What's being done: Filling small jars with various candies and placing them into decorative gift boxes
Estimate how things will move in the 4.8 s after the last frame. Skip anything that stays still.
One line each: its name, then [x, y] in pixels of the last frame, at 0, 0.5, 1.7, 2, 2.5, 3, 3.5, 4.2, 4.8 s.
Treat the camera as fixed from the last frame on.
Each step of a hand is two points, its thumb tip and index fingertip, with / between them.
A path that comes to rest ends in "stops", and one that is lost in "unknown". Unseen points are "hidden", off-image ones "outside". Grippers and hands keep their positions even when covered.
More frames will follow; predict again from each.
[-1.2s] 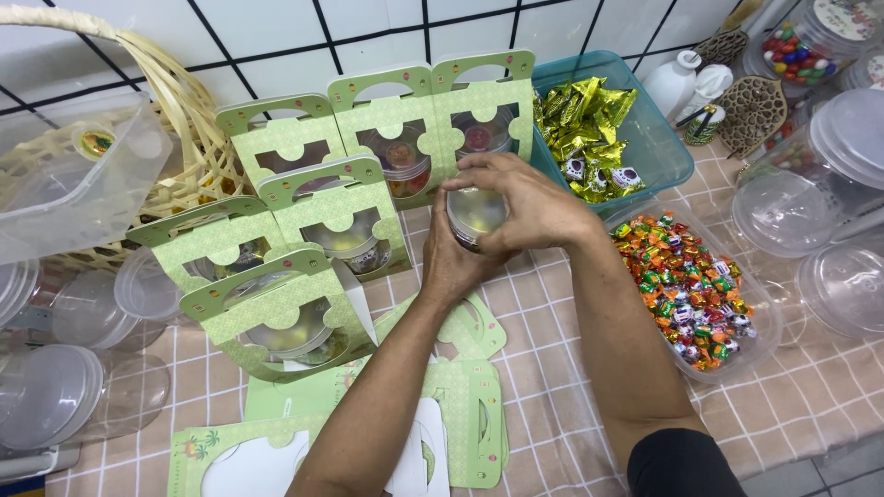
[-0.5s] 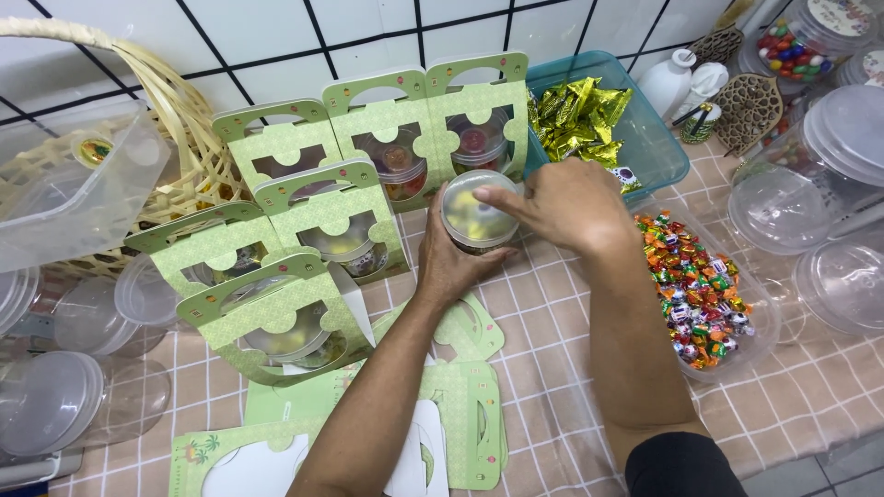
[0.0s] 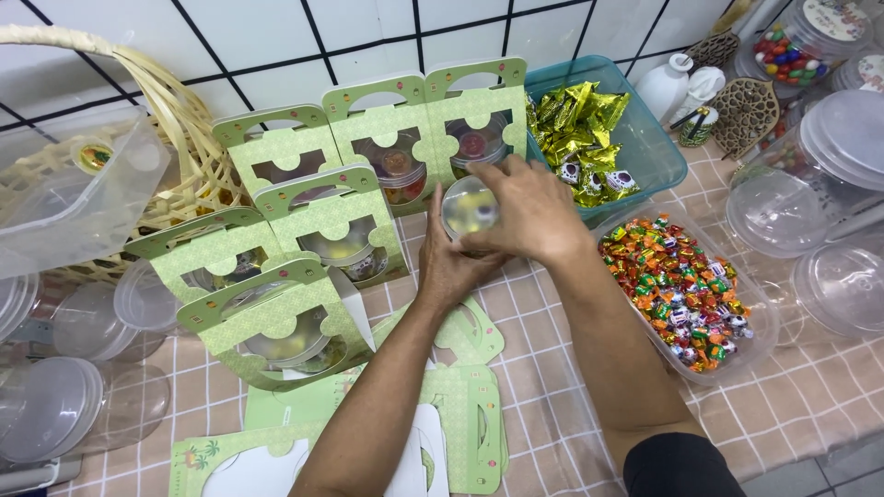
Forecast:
small clear lidded candy jar: [472, 214] [469, 218] [468, 218] [469, 215] [486, 224] [488, 223] [492, 221] [489, 199] hidden
green cardboard gift box: [453, 335] [453, 335] [453, 335] [453, 335] [453, 335] [447, 345] [449, 332] [442, 292] [476, 254]
left hand: [513, 257]/[437, 183] [508, 258]/[433, 180] [507, 263]/[438, 186] [517, 257]/[437, 181] [472, 322]/[458, 298] [479, 337]/[485, 322] [467, 320]/[470, 305] [460, 247]/[447, 230] [473, 245]/[462, 203]
right hand: [459, 248]/[474, 173] [472, 253]/[449, 208] [465, 254]/[443, 200] [457, 246]/[447, 188] [473, 246]/[465, 183] [474, 238]/[475, 180] [468, 227]/[471, 172] [470, 272]/[473, 245] [516, 228]/[553, 233]

